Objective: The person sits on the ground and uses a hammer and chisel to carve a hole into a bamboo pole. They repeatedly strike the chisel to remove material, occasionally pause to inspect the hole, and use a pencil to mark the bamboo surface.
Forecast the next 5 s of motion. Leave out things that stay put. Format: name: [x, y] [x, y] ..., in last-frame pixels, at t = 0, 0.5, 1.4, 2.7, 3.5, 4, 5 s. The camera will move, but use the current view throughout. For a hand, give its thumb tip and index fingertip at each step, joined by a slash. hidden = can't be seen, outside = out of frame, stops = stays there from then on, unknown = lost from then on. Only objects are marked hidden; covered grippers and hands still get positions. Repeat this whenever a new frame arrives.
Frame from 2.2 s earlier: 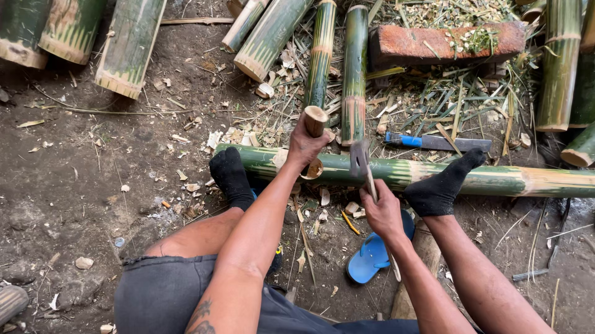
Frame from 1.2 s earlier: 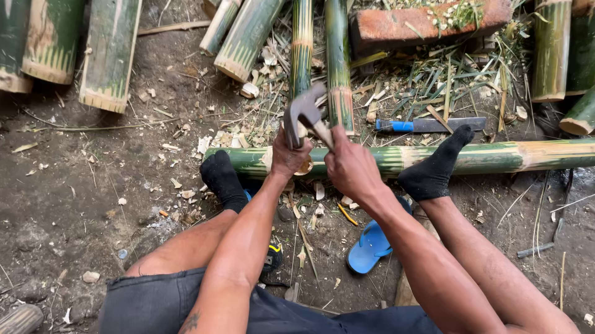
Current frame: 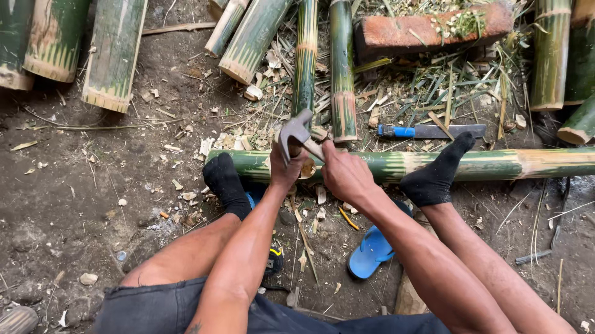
claw hammer with wooden handle: [323, 156] [316, 147] [317, 145] [331, 165] [375, 189] [372, 187] [350, 143]
wooden-handled chisel: [295, 154] [292, 152] [290, 153] [295, 163] [297, 141] [299, 153] [305, 156]
left hand: [306, 146]/[289, 126] [311, 155]/[295, 139] [300, 146]/[283, 138] [314, 161]/[304, 157] [306, 133]/[294, 125] [312, 141]/[307, 135] [322, 150]/[319, 143]
right hand: [326, 160]/[330, 150] [320, 160]/[324, 146] [327, 158]/[328, 148] [322, 165]/[325, 153] [368, 192]/[371, 182] [366, 189]/[368, 183] [356, 162]/[363, 149]

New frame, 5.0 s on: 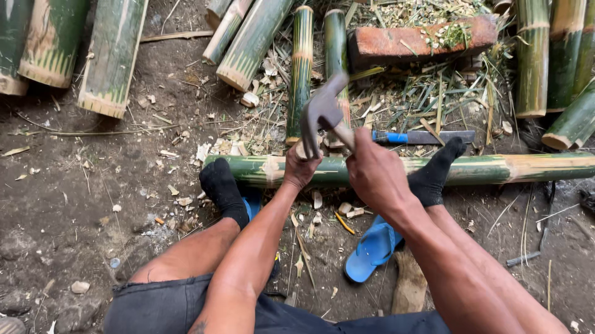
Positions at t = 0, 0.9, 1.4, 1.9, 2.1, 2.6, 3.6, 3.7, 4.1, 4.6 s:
claw hammer with wooden handle: [351, 141] [352, 147] [343, 179] [355, 173] [357, 172] [348, 176] [349, 176] [354, 174] [347, 214] [359, 238]
wooden-handled chisel: [305, 156] [306, 156] [290, 156] [304, 149] [304, 152] [304, 164] [279, 160] [299, 169] [303, 173] [321, 182]
left hand: [322, 150]/[318, 143] [321, 158]/[319, 152] [302, 149]/[290, 141] [322, 148]/[316, 139] [323, 152]/[319, 140] [327, 167]/[320, 146] [298, 153]/[298, 153] [313, 171]/[310, 156] [310, 180]/[295, 162] [325, 194]/[333, 178]
right hand: [358, 158]/[364, 147] [354, 156]/[359, 148] [343, 186]/[348, 176] [355, 180]/[357, 172] [356, 177]/[359, 168] [344, 174]/[349, 167] [347, 185]/[355, 174] [351, 183]/[359, 172] [345, 220]/[347, 208] [352, 241]/[347, 229]

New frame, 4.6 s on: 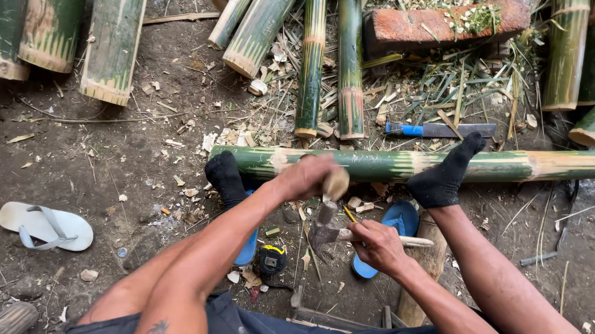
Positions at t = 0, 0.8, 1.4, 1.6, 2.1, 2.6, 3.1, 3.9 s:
claw hammer with wooden handle: [363, 237] [352, 242] [333, 239] [334, 224] [337, 224] [344, 178] [368, 223] [358, 240]
wooden-handled chisel: [325, 176] [300, 187] [296, 185] [299, 185] [305, 178] [306, 177] [296, 141] [309, 228]
left hand: [330, 189]/[338, 173] [296, 204]/[311, 195] [293, 197]/[306, 192] [294, 194]/[305, 189] [306, 186]/[316, 179] [311, 175]/[318, 167] [313, 142]/[299, 121] [311, 200]/[304, 202]
right hand: [355, 239]/[351, 226] [332, 253]/[350, 244] [308, 246]/[327, 236] [306, 232]/[323, 225] [313, 232]/[331, 220] [330, 171]/[339, 172] [349, 216]/[361, 215] [310, 138]/[320, 128]

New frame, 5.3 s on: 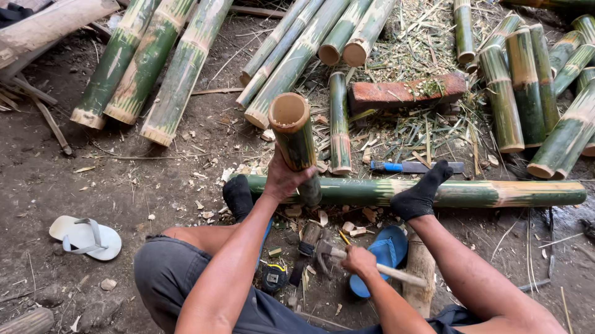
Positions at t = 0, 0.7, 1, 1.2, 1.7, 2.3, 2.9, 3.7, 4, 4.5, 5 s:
claw hammer with wooden handle: [361, 263] [391, 143] [343, 162] [396, 134] [384, 133] [356, 225] [369, 269] stops
short green bamboo tube with yellow band: [299, 148] [308, 152] [303, 158] [310, 152] [311, 152] [310, 155] [306, 164] [309, 165] [319, 174] [298, 179] [299, 169]
left hand: [315, 168]/[294, 137] [317, 178]/[300, 141] [325, 173]/[306, 135] [327, 167]/[309, 127] [329, 167]/[310, 129] [328, 169]/[308, 135] [310, 169]/[299, 127] [262, 138]/[285, 112] [314, 140]/[335, 141] [302, 145]/[325, 144] [273, 132]/[304, 133]
right hand: [345, 261]/[348, 254] [380, 155]/[390, 139] [357, 177]/[359, 161] [398, 142]/[400, 129] [389, 146]/[396, 137] [355, 226]/[355, 214] [365, 180]/[350, 184] [359, 134]/[320, 132] [372, 149]/[331, 146] [357, 160]/[320, 155] [347, 147]/[310, 142]

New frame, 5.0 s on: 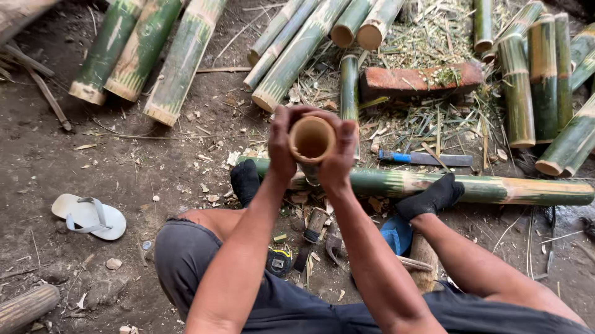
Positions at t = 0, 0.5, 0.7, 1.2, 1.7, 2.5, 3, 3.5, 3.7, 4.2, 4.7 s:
long green bamboo pole with carved hole: [409, 184] [409, 184] [409, 184] [409, 184] [398, 156] [319, 160] [276, 157] [240, 155] [231, 157] [223, 162] [221, 162]
short green bamboo tube with yellow band: [311, 150] [322, 148] [321, 133] [299, 97] stops
yellow pencil: [344, 226] [344, 226] [344, 226] [344, 226] [344, 226] [344, 226] [344, 226] [344, 226] [343, 227] [338, 231] [329, 220]
left hand: [279, 110]/[311, 113] [327, 143]/[324, 140] [312, 139]/[316, 138] [333, 184]/[336, 179] [365, 198]/[380, 168] [326, 198]/[343, 166] [295, 196]/[308, 166] [278, 200]/[290, 166] [290, 203]/[296, 166] [289, 195]/[301, 169] [289, 190]/[302, 169]
right hand: [359, 128]/[317, 122] [352, 169]/[342, 160] [327, 178]/[320, 177] [336, 155]/[349, 141] [381, 186]/[390, 165] [384, 204]/[383, 171] [339, 200]/[341, 168] [327, 198]/[332, 172] [336, 208]/[343, 204] [340, 235]/[345, 228] [328, 217]/[323, 210]

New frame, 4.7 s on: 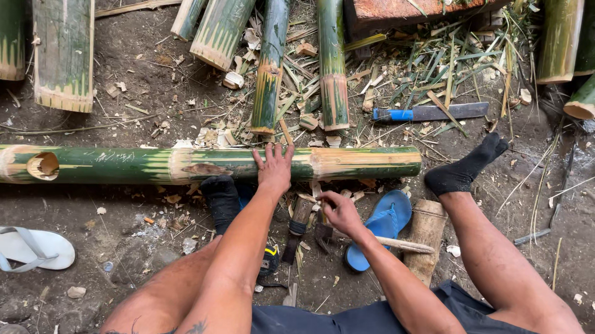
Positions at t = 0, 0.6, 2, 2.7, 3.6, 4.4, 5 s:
short green bamboo tube with pinkish band: [332, 54] [332, 54] [332, 54] [334, 56] [319, 139] [425, 231] [459, 216]
yellow pencil: [325, 206] [328, 175] [336, 156] [351, 126] hidden hidden [383, 237]
left hand: [277, 173]/[290, 143] [274, 177]/[290, 144] [282, 183]/[291, 144] [284, 185]/[289, 145] [289, 129]/[288, 126] outside [509, 280]/[535, 188]
right hand: [325, 202]/[319, 194] [317, 173]/[320, 170] [320, 161]/[321, 161] [334, 128]/[347, 120] [357, 183]/[318, 177] [360, 201]/[369, 184] [345, 201]/[358, 184]

